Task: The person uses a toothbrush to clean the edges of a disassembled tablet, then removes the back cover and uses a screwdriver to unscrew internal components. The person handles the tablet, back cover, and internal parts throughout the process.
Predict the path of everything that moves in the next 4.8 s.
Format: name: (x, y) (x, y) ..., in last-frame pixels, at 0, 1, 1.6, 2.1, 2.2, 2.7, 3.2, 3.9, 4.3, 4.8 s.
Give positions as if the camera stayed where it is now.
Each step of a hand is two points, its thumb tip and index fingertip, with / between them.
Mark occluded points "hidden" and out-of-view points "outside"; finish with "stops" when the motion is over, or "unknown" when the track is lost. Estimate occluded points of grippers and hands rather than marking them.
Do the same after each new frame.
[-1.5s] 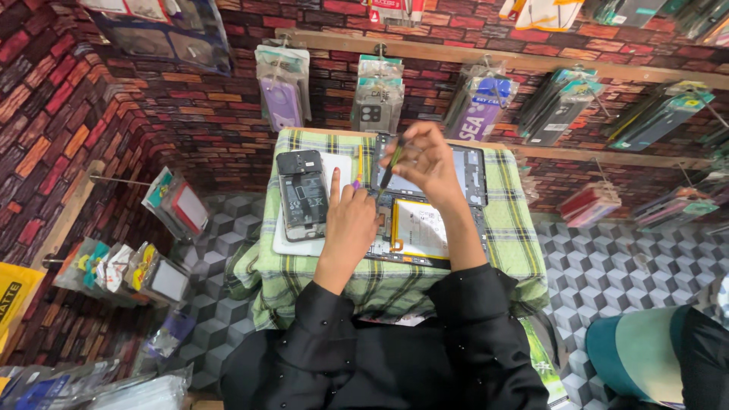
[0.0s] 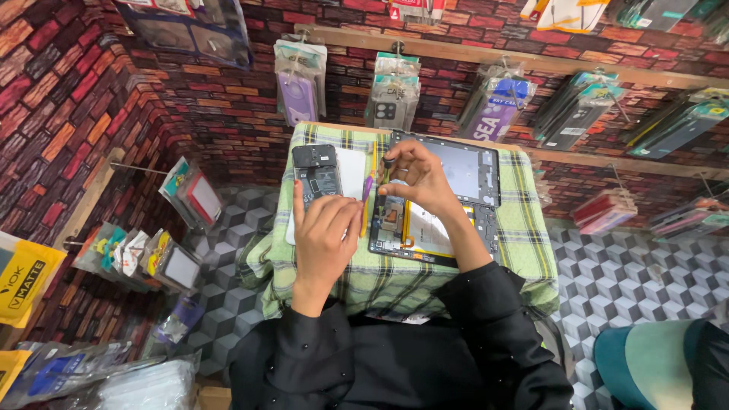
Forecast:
black and green precision screwdriver: (385, 180) (382, 182) (381, 184) (382, 189) (379, 193) (382, 191) (385, 191) (387, 188) (388, 187) (410, 165)
left hand: (357, 209)/(356, 208) (356, 211)/(356, 203) (356, 212)/(358, 206) (370, 230)/(366, 221) (370, 233)/(368, 221) (372, 226)/(370, 221) (372, 226)/(371, 220) (373, 226)/(372, 222) (367, 224)/(372, 214) (370, 222)/(372, 222)
right hand: (382, 190)/(390, 158) (377, 192)/(388, 158) (376, 195)/(386, 162) (381, 200)/(387, 169) (383, 199)/(385, 170) (385, 198)/(390, 167) (389, 197)/(398, 169) (389, 198)/(398, 165) (388, 197)/(397, 165) (410, 175)/(430, 141)

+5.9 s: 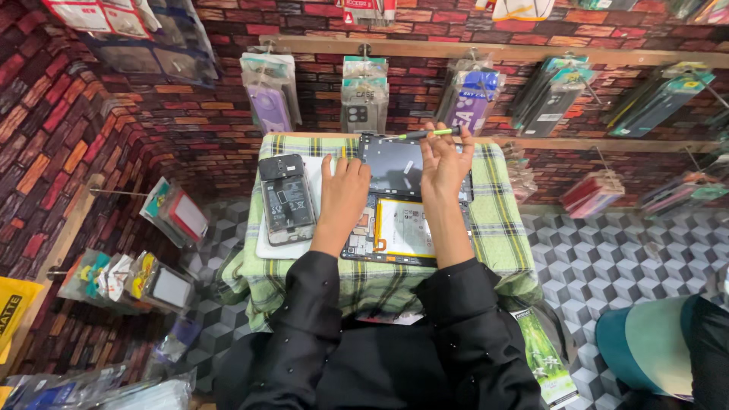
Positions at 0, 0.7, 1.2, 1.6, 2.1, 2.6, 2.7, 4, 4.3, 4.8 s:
black and green precision screwdriver: (421, 134) (423, 131) (385, 152) (375, 189) (359, 217) (355, 222) (354, 224) (355, 224) (355, 224) (343, 236)
left hand: (361, 180)/(364, 175) (368, 177)/(368, 175) (343, 241)/(342, 236) (340, 249)/(340, 243) (339, 260)/(342, 251) stops
right hand: (435, 136)/(466, 124) (429, 130)/(460, 119) (383, 149)/(406, 118) (372, 191)/(385, 154) (354, 227)/(366, 192) (353, 230)/(362, 197) (351, 231)/(361, 199) (351, 231)/(363, 201) (351, 228)/(362, 197) (348, 244)/(344, 217)

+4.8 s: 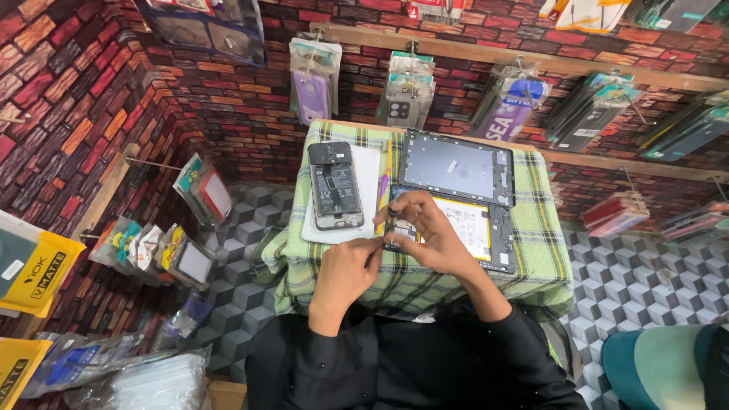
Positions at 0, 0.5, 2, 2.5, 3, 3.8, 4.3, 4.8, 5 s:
black and green precision screwdriver: (391, 225) (394, 224) (390, 221) (400, 221) (459, 197) (500, 209) (494, 213) stops
left hand: (380, 250)/(382, 244) (379, 249)/(382, 240) (386, 248)/(383, 242) (386, 248)/(384, 243) (387, 250)/(382, 246) (394, 189)/(388, 189) (402, 160)/(408, 151) (401, 159)/(404, 153) (399, 157)/(402, 152)
right hand: (394, 234)/(395, 206) (397, 233)/(402, 204) (397, 228)/(395, 205) (405, 221)/(414, 202) (475, 191)/(502, 177) (519, 203)/(544, 195) (514, 204)/(537, 195) stops

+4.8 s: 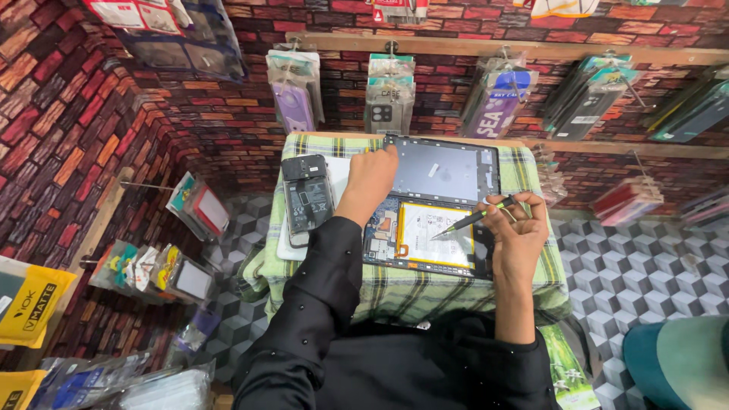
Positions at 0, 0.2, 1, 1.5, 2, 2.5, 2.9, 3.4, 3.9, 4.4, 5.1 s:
black and green precision screwdriver: (473, 218) (472, 219) (471, 220) (472, 222) (509, 216) (440, 252) (408, 247) (408, 248) (405, 234) stops
left hand: (382, 166)/(385, 159) (380, 164)/(382, 159) (374, 232)/(373, 224) (443, 306)/(443, 300) (424, 284)/(424, 264) (371, 269)/(374, 248) (368, 270)/(369, 248) (360, 273)/(350, 256) (365, 273)/(358, 254) (370, 275)/(364, 255) (365, 271)/(357, 252)
right hand: (493, 209)/(517, 198) (492, 209)/(514, 197) (491, 209)/(513, 197) (490, 209)/(510, 197) (532, 206)/(557, 201) (450, 244)/(474, 235) (412, 237)/(431, 226) (412, 237)/(430, 226) (400, 243)/(419, 212) stops

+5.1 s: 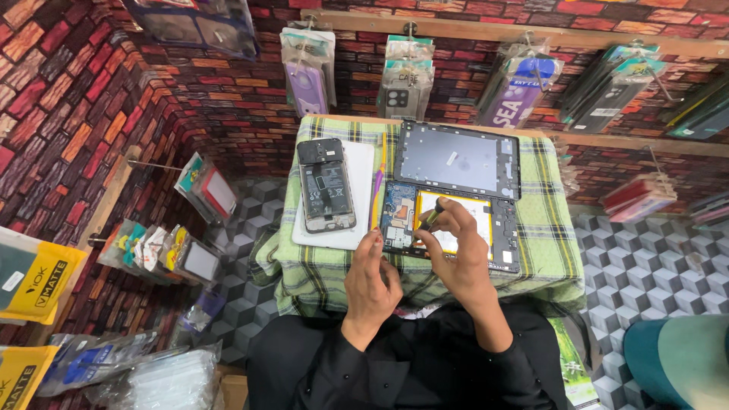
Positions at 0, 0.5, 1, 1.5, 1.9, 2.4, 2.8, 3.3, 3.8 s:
left hand: (381, 258)/(376, 237) (383, 259)/(379, 236) (386, 259)/(382, 235) (385, 258)/(382, 234) (385, 259)/(382, 234) (386, 260)/(389, 234) (393, 260)/(397, 249) stops
right hand: (420, 231)/(446, 198) (420, 233)/(439, 200) (413, 237)/(450, 211) (421, 239)/(444, 206) (422, 243)/(439, 215) (423, 245)/(443, 216) (425, 247)/(445, 216) (422, 242)/(442, 212) (424, 244)/(450, 211)

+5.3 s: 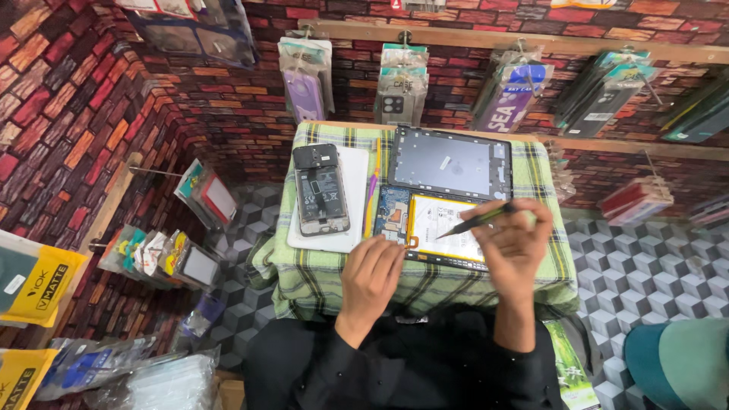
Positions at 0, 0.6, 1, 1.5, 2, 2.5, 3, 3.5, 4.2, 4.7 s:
black and green precision screwdriver: (476, 221) (524, 206) (440, 222) (414, 218) (406, 222) (400, 224) (404, 222) (409, 222) stops
left hand: (400, 251)/(397, 246) (410, 181)/(423, 157) (373, 229)/(377, 216) (372, 242)/(376, 228) stops
right hand: (475, 230)/(515, 201) (513, 215)/(568, 194) (434, 232)/(466, 203) (406, 228)/(428, 199) (395, 229)/(416, 203) (397, 232)/(409, 210) (403, 235)/(418, 201) (405, 238)/(423, 203) (407, 237)/(428, 204) (409, 237)/(429, 201)

